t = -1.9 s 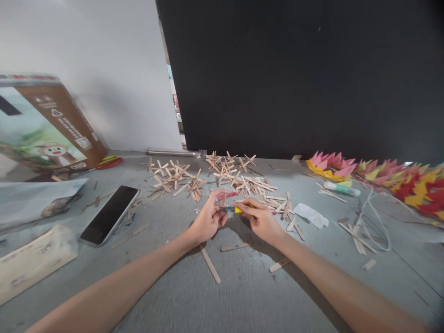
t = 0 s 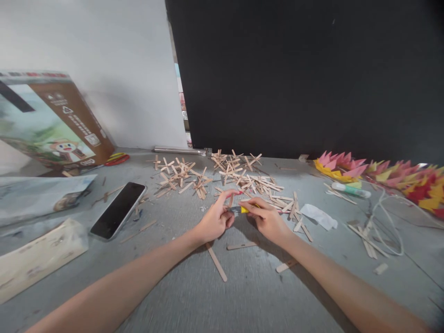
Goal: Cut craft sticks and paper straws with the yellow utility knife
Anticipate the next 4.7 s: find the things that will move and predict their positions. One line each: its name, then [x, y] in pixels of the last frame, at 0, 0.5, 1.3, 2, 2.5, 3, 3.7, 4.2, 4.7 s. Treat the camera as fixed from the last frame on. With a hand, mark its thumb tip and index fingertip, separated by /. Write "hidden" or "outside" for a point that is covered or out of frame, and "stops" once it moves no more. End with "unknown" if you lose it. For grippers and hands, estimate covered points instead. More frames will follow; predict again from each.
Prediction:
left hand: [233, 217]/[237, 196] [234, 206]/[232, 190] [239, 212]/[235, 191] [235, 217]/[239, 195] [240, 214]/[238, 195] [240, 212]/[238, 193] [241, 210]/[237, 192] [235, 215]/[238, 193] [237, 216]/[241, 195]
right hand: [253, 213]/[237, 205] [250, 211]/[239, 202] [252, 208]/[241, 205] [252, 212]/[239, 204] [253, 211]/[243, 204] [252, 210]/[244, 203] [257, 207]/[246, 201] [255, 210]/[242, 206] [253, 211]/[241, 207]

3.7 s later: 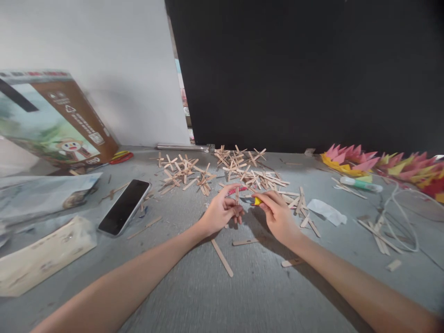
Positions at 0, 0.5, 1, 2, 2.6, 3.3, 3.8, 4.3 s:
left hand: [246, 206]/[242, 187] [240, 210]/[243, 189] [242, 212]/[246, 191] stops
right hand: [263, 202]/[251, 197] [260, 206]/[247, 201] stops

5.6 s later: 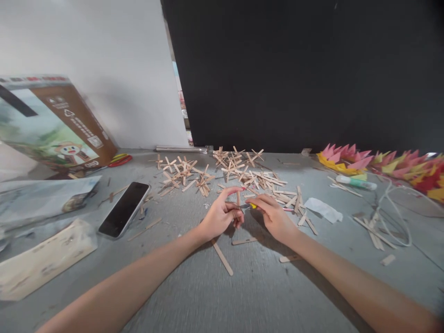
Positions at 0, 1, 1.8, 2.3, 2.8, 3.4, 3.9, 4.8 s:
left hand: [243, 211]/[242, 192] [243, 215]/[246, 197] [240, 216]/[243, 197] [239, 218]/[246, 196] [240, 217]/[245, 196] [238, 219]/[247, 196] [242, 214]/[245, 192] [236, 221]/[247, 196]

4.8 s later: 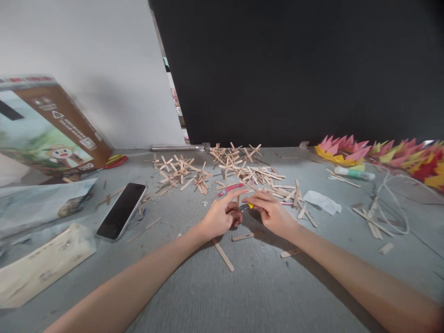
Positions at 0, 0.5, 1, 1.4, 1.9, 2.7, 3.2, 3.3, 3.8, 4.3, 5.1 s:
yellow utility knife: [251, 206] [251, 206] [250, 207] [254, 209] [257, 207] [256, 211] [256, 211] [256, 213] [255, 211] [268, 204] [248, 205]
wooden craft stick: [237, 203] [231, 197] [230, 198] [238, 204] [238, 203] [242, 204] [242, 206] [243, 206] [242, 205] [238, 194] [235, 188]
left hand: [235, 217]/[246, 192] [239, 198]/[232, 181] [235, 192]/[232, 186] [246, 206]/[236, 204] [243, 203]/[234, 207] [244, 205]/[244, 210] [244, 207]/[243, 214] [243, 207]/[242, 214] [243, 203]/[239, 211] [233, 192]/[236, 201] [232, 194]/[231, 205]
right hand: [258, 205]/[242, 203] [255, 205]/[243, 205] [253, 206]/[242, 204] [249, 214]/[248, 210] [255, 208]/[249, 207] [256, 212]/[248, 210] [254, 211]/[247, 211] [253, 211]/[247, 212] [254, 209]/[245, 208] [262, 203]/[254, 191] [253, 213]/[243, 197]

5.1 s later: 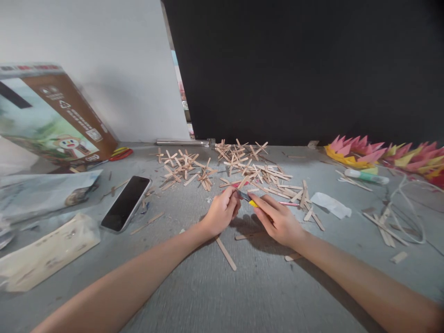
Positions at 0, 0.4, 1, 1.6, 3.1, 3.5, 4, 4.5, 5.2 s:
left hand: [237, 192]/[235, 203] [238, 194]/[236, 205] [239, 196]/[235, 206] [239, 196]/[236, 206] [238, 196]/[233, 210] [236, 197]/[232, 210] [236, 199]/[232, 210] [236, 197]/[238, 205] [238, 204]/[236, 209]
right hand: [259, 212]/[248, 195] [259, 212]/[248, 194] [260, 212]/[248, 194] [259, 212]/[248, 195] [259, 215]/[249, 197] [259, 216]/[249, 198] [256, 213]/[246, 198] [254, 206]/[244, 198] [256, 210]/[246, 206]

